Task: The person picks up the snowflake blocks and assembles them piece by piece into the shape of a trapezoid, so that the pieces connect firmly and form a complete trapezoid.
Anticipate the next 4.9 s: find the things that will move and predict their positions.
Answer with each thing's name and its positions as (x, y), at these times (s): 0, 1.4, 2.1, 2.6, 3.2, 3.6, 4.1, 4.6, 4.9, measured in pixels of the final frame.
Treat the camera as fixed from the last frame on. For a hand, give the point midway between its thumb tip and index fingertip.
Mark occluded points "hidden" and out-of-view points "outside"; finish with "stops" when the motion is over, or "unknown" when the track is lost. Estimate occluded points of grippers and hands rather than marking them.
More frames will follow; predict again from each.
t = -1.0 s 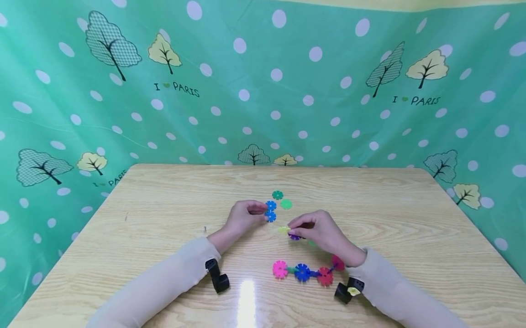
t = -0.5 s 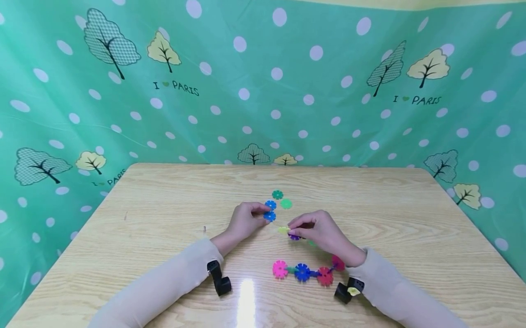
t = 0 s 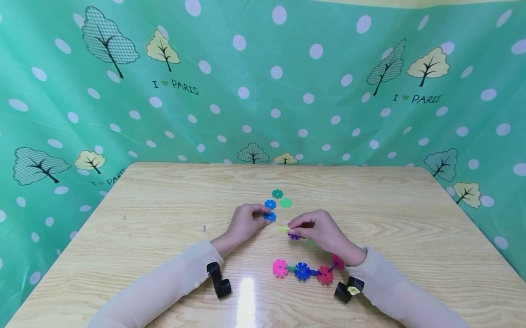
multicolored snowflake block chain: (311, 243) (313, 243) (313, 243) (314, 246) (315, 246) (311, 248) (310, 258) (307, 261) (308, 262)
blue snowflake block: (270, 217) (266, 224) (275, 228) stops
left hand: (268, 218) (264, 222) (270, 225) stops

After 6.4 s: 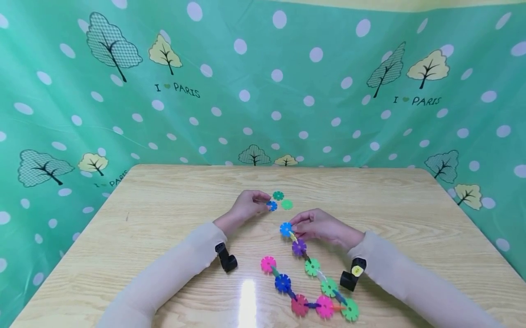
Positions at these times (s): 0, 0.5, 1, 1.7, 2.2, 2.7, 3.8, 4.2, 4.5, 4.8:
multicolored snowflake block chain: (312, 267) (314, 267) (316, 272) (313, 269) (297, 273) (292, 272) (284, 274) (284, 272) stops
blue snowflake block: (272, 206) (271, 207) (267, 214) (271, 229) (278, 233) (281, 231) stops
left hand: (268, 205) (269, 207) (267, 217) (267, 230) (274, 237) (276, 236) (280, 236) (279, 236) (269, 212) (270, 199)

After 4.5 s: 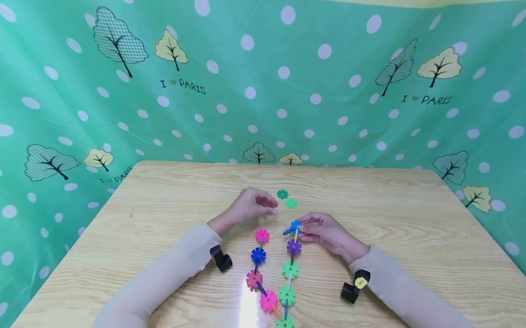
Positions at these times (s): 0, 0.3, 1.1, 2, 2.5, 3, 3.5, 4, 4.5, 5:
dark green snowflake block: (283, 194) (283, 194) (284, 194) (266, 209) (273, 225) (279, 235) (281, 234) (281, 233) (281, 232) (287, 230)
left hand: (274, 211) (275, 197) (280, 193) (265, 211) (271, 226) (276, 233) (278, 232) (278, 230) (281, 229) (278, 212)
right hand: (295, 227) (296, 228) (295, 228) (297, 230) (299, 229) (301, 229) (301, 230) (299, 230) (301, 230) (307, 229)

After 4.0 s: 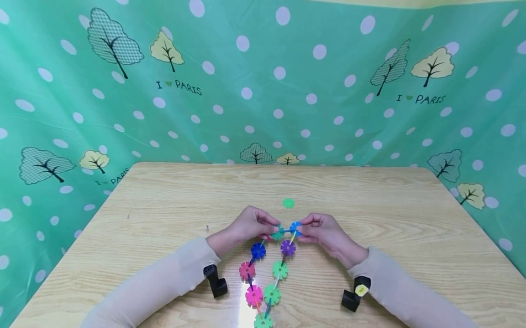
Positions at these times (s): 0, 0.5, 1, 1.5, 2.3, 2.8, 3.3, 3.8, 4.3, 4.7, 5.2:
blue snowflake block: (296, 229) (298, 228) (303, 228) (303, 229) (303, 230) (307, 232) (309, 233) stops
blue snowflake block: (288, 231) (288, 229) (294, 230) (295, 231) (295, 232) (298, 235) stops
dark green snowflake block: (278, 232) (279, 232) (285, 230) (285, 232) (285, 233) (289, 237) stops
light green snowflake block: (288, 203) (288, 203) (288, 203) (288, 203) (285, 205) (272, 212) (275, 230) (279, 234) stops
left hand: (276, 229) (278, 229) (275, 212) (283, 201) (284, 205) (268, 211) (273, 229) (274, 237) stops
right hand: (297, 229) (298, 229) (304, 229) (304, 230) (304, 230) (306, 231) (308, 231) stops

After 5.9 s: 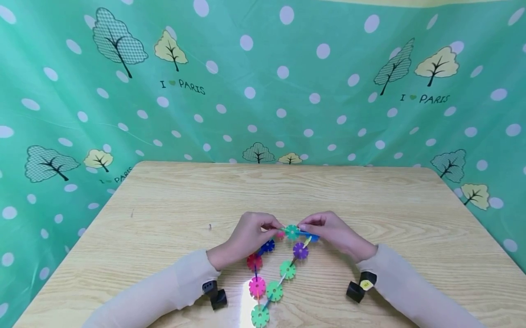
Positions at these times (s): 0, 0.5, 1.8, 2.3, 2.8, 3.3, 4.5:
multicolored snowflake block chain: (288, 270) (287, 271) (286, 273) (286, 274) (286, 276) (287, 277) (289, 282)
blue snowflake block: (313, 237) (314, 240) (320, 248) (318, 247) (320, 252) stops
blue snowflake block: (303, 233) (304, 235) (310, 243) (309, 243) (311, 246) stops
dark green snowflake block: (292, 232) (293, 233) (299, 240) (298, 240) (299, 242) (299, 243) (299, 247)
light green snowflake block: (283, 230) (284, 229) (290, 235) (289, 236) (290, 235) (290, 235) (290, 242)
left hand: (280, 233) (281, 232) (272, 225) (280, 227) (274, 230) (274, 230) (277, 237)
right hand: (298, 228) (291, 229) (297, 237) (296, 237) (296, 238) stops

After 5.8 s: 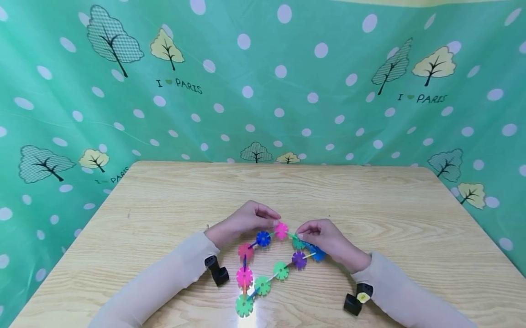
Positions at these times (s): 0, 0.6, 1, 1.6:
multicolored snowflake block chain: (281, 271) (287, 246) (287, 239) (283, 219)
blue snowflake block: (318, 254) (326, 245) (327, 241) (322, 219)
blue snowflake block: (309, 247) (319, 236) (321, 232) (318, 214)
dark green snowflake block: (299, 241) (312, 227) (314, 223) (313, 209)
light green snowflake block: (291, 236) (306, 220) (308, 216) (308, 201)
left hand: (276, 224) (254, 228) (257, 232) (256, 207)
right hand: (296, 236) (311, 222) (315, 217) (303, 209)

